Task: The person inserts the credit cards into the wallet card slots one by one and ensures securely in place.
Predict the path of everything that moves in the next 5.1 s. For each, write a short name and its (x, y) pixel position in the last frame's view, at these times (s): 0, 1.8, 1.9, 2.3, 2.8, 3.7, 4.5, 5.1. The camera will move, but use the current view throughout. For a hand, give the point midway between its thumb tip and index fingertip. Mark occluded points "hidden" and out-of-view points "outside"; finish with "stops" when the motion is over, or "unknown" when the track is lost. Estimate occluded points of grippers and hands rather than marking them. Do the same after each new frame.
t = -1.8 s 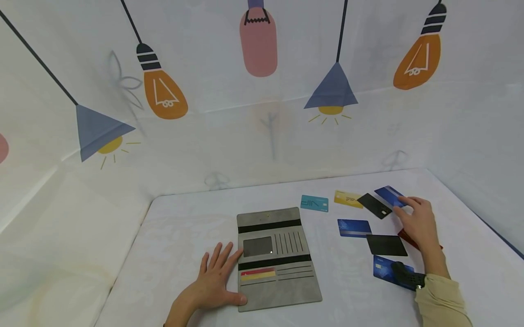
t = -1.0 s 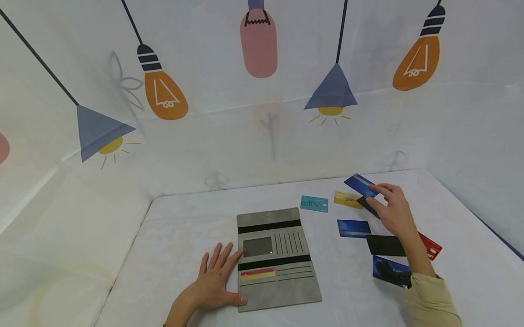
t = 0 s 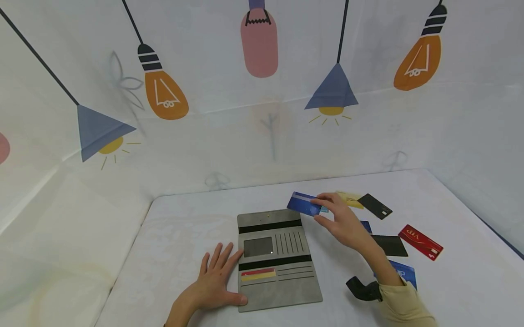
blue card with silver stripe: (305, 203) (257, 269) (257, 269) (257, 270) stops
right hand: (315, 212) (265, 273) stops

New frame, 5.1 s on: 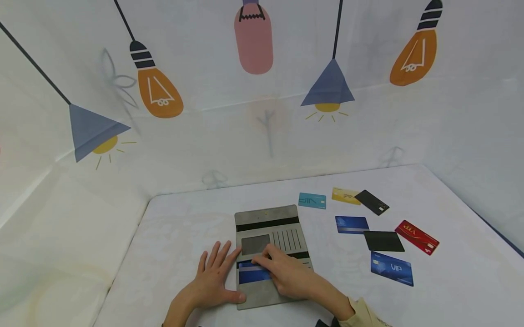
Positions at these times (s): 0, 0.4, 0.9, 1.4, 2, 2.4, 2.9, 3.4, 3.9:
right hand: (260, 270) (260, 274) (254, 291) (252, 294) (251, 296) (252, 296) (251, 294) (263, 263) (299, 217)

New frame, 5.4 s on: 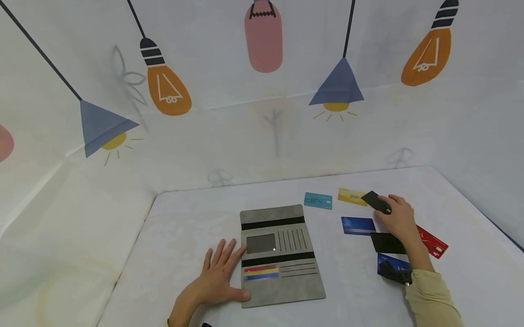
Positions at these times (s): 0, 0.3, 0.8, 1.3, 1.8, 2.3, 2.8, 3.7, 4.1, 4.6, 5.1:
black card with chip: (377, 203) (376, 203) (377, 204) (379, 205) (381, 205) (379, 202) (370, 197) (334, 200) (326, 204) (317, 210) (310, 217)
right hand: (383, 205) (383, 208) (385, 210) (387, 210) (389, 209) (386, 206) (375, 203) (341, 208) (333, 211) (322, 218) (316, 227)

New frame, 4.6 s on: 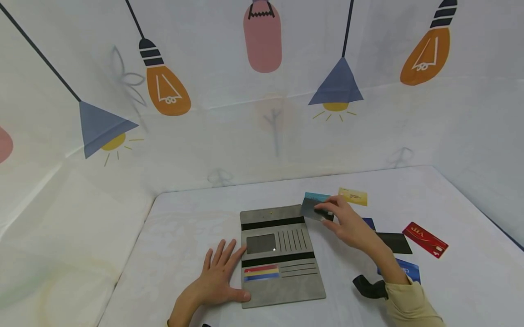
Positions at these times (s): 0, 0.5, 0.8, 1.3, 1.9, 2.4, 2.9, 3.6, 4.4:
black card with chip: (317, 210) (310, 217) (306, 222) (296, 242) (293, 255) stops
right hand: (322, 218) (316, 227) (312, 232) (303, 250) (298, 262) (298, 261) (299, 260) (297, 255) (292, 258)

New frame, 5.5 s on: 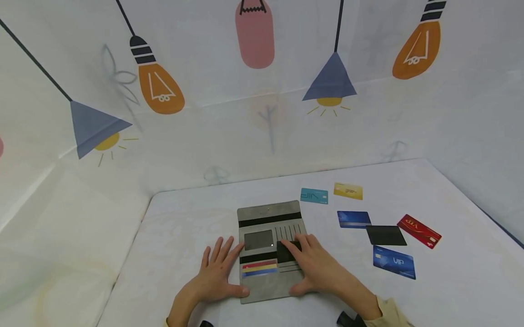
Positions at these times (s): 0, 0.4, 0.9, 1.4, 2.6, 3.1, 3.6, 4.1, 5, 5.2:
right hand: (286, 271) (287, 270) (286, 270) (285, 269) (284, 278) (285, 279) (284, 279) (284, 279) (300, 249) (316, 232)

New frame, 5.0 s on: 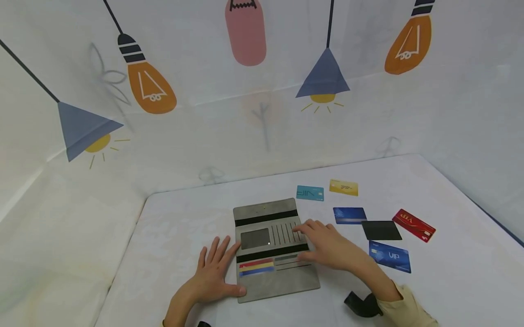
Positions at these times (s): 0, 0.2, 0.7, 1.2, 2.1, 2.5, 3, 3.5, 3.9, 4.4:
blue card with silver stripe: (350, 215) (350, 215) (350, 215) (350, 215) (350, 215) (350, 216) (349, 218) (343, 217) (335, 215) (315, 226)
right hand: (297, 247) (312, 229) (343, 208) (349, 211) (350, 217) (349, 217) (351, 215) (348, 211) (341, 210) (320, 222)

